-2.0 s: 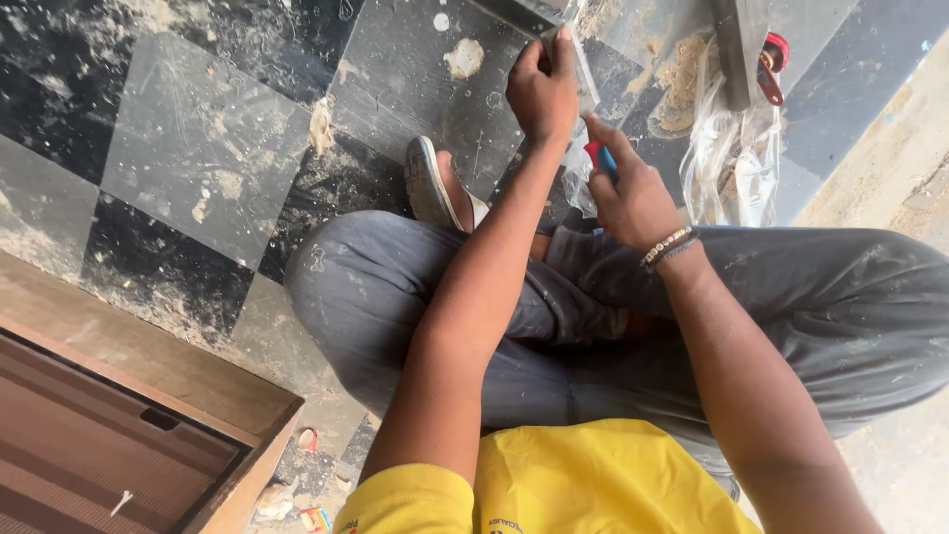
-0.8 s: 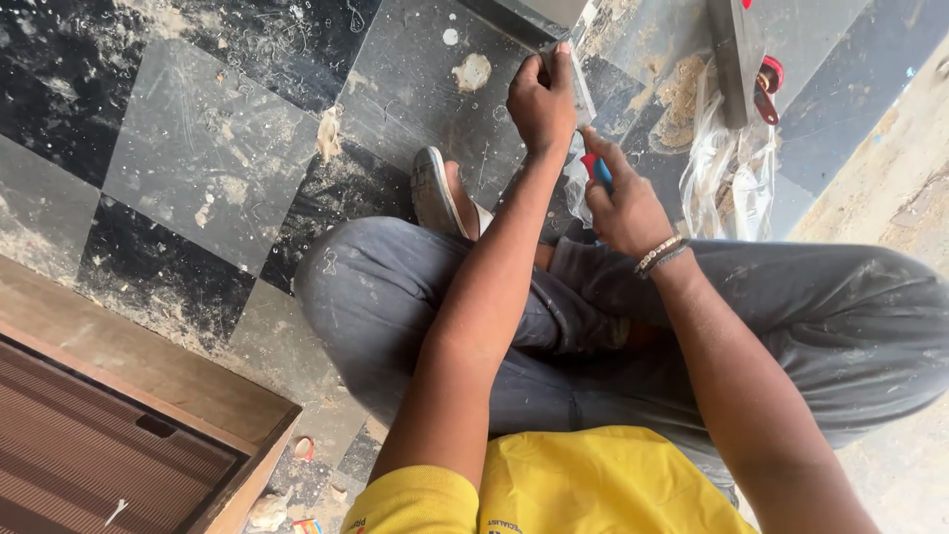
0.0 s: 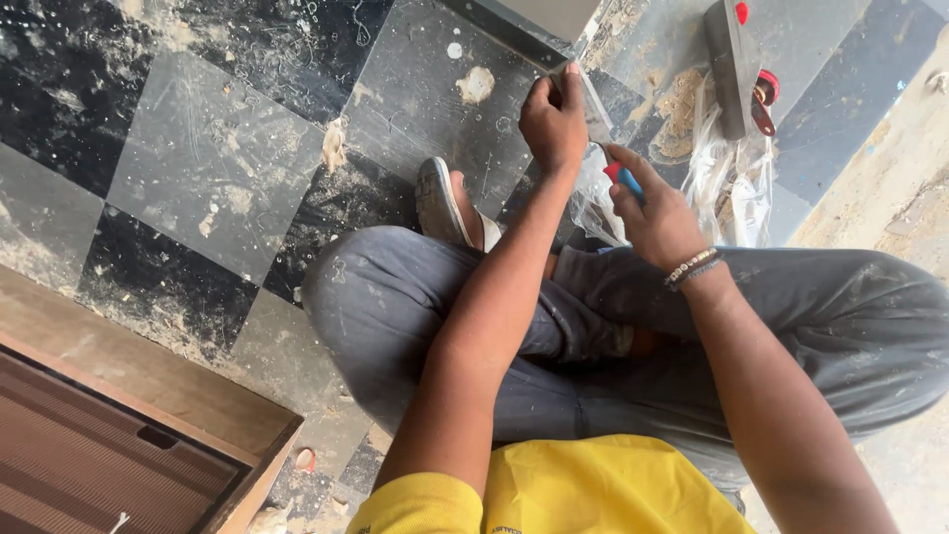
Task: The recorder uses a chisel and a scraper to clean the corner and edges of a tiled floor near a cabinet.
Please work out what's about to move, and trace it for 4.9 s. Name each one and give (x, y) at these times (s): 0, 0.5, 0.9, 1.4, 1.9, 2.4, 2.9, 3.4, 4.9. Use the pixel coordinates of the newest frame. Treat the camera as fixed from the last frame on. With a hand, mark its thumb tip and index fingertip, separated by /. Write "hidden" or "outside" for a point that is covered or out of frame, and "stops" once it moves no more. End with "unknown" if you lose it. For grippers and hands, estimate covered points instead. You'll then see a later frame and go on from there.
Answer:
flat scraper with blue and red handle: (605, 154) (592, 147) (594, 144) (582, 151) (595, 154) (588, 148) (592, 144) (589, 139) (565, 142)
left hand: (571, 63)/(571, 87) (563, 62)/(567, 84) (556, 57)/(560, 86) (555, 50)/(559, 80) (567, 63)/(569, 86) (560, 56)/(565, 86) (568, 59)/(568, 79) (562, 58)/(564, 79) (552, 49)/(550, 73)
right hand: (613, 189)/(612, 145) (603, 181)/(601, 141) (605, 179)/(602, 137) (584, 179)/(587, 140) (605, 188)/(605, 146) (593, 200)/(601, 141) (605, 181)/(608, 131) (605, 183)/(604, 136) (576, 203)/(579, 163)

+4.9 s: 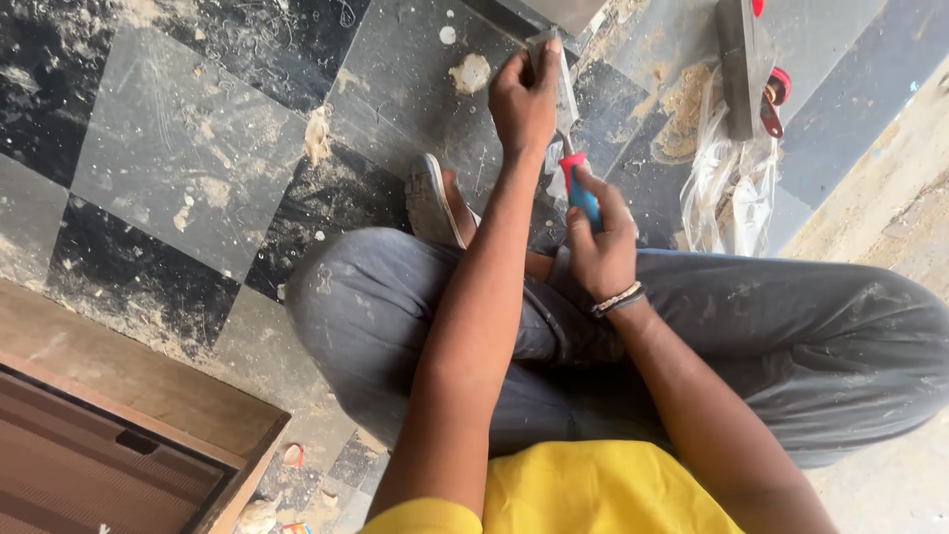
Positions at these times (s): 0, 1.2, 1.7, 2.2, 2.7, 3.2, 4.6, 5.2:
flat scraper with blue and red handle: (568, 144) (594, 132) (600, 130) (608, 132) (593, 124) (611, 134) (759, 115) (684, 125)
left hand: (556, 44)/(553, 68) (568, 45)/(572, 64) (567, 43)/(574, 60) (575, 40)/(569, 56) (561, 39)/(561, 64) (563, 41)/(570, 76) (565, 0)/(556, 19) (518, 11)/(526, 24)
right hand: (577, 210)/(582, 169) (629, 196)/(624, 155) (632, 183)/(635, 151) (632, 184)/(635, 152) (622, 177)/(622, 148) (644, 193)/(645, 159) (746, 191)/(753, 149) (696, 197)/(710, 151)

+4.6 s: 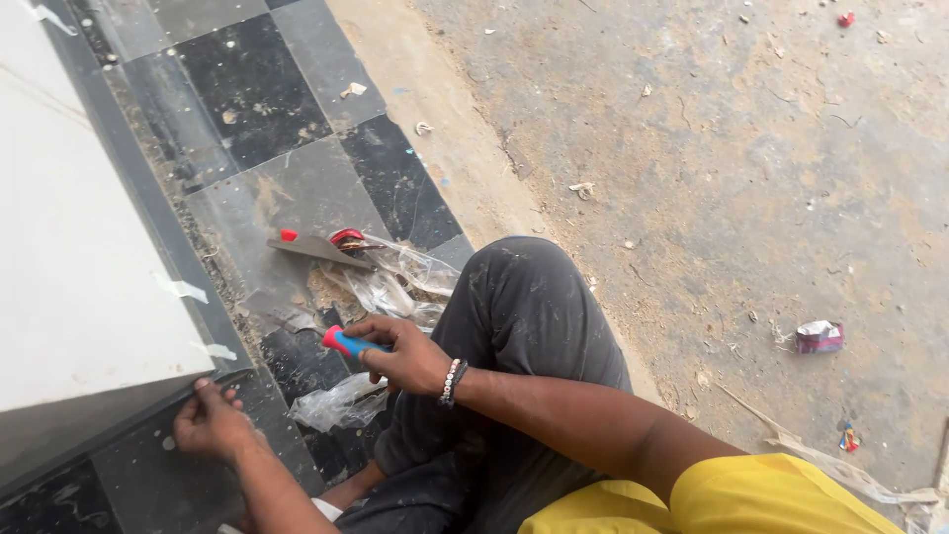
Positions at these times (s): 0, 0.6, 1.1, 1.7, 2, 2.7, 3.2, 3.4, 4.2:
flat scraper with blue and red handle: (316, 329) (302, 370) (285, 401) (274, 398) (279, 400) (284, 420) (293, 387) (292, 387) (285, 406)
left hand: (198, 380)/(207, 390) (195, 401)/(209, 398) (207, 389)/(251, 374) (205, 381)/(234, 367) (206, 379)/(231, 371) (218, 380)/(240, 374) (216, 377)/(239, 366) (214, 377)/(236, 366) (231, 367)/(254, 371)
right hand: (366, 356)/(347, 331) (357, 385)/(338, 352) (327, 428)/(300, 403) (315, 422)/(285, 393) (309, 426)/(279, 394) (314, 455)/(286, 422) (324, 401)/(305, 380) (322, 404)/(305, 380) (320, 438)/(301, 411)

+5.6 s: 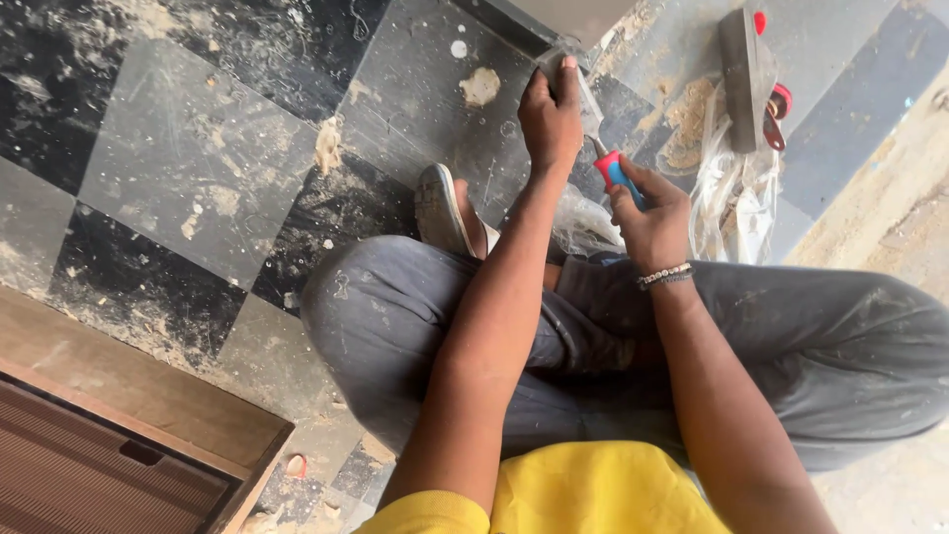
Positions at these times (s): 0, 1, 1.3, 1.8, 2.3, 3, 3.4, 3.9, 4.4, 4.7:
flat scraper with blue and red handle: (598, 144) (578, 149) (575, 151) (596, 140) (572, 152) (590, 140) (576, 141) (589, 140) (594, 132) (585, 128)
left hand: (572, 62)/(572, 67) (563, 53)/(568, 70) (563, 59)/(567, 80) (563, 51)/(568, 58) (560, 55)/(563, 82) (555, 50)/(562, 64) (555, 49)/(557, 69) (556, 50)/(561, 61) (561, 51)/(566, 61) (548, 45)/(554, 56)
right hand: (620, 189)/(620, 160) (584, 207)/(595, 163) (583, 210)/(594, 168) (613, 193)/(617, 153) (574, 208)/(584, 166) (605, 193)/(606, 151) (585, 195)/(591, 154) (602, 191)/(604, 151) (610, 186)/(613, 149) (605, 182)/(605, 143)

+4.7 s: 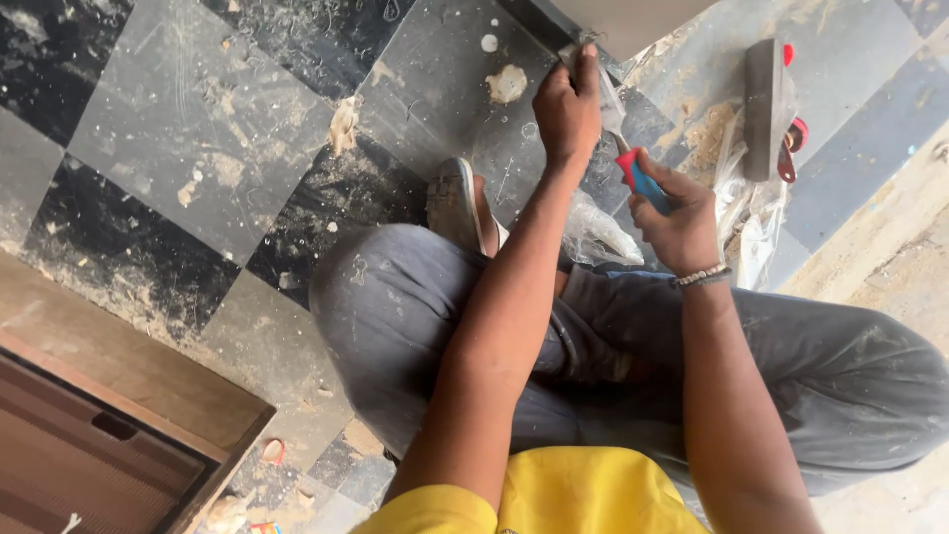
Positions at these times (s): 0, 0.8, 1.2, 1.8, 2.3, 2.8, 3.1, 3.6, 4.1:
flat scraper with blue and red handle: (618, 141) (613, 144) (607, 124) (596, 112) (584, 107) (579, 96) (591, 119) (645, 152) (661, 160)
left hand: (593, 50)/(595, 63) (586, 46)/(588, 56) (580, 37)/(577, 52) (562, 22)/(565, 58) (546, 12)/(552, 49) (547, 7)/(549, 41) (572, 46)/(575, 63) (622, 82)/(630, 95) (636, 88)/(639, 97)
right hand: (633, 199)/(638, 159) (630, 193)/(634, 152) (624, 184)/(627, 144) (614, 171)/(612, 137) (605, 162)/(603, 121) (600, 156)/(596, 121) (608, 176)/(611, 133) (670, 208)/(671, 166) (681, 214)/(685, 174)

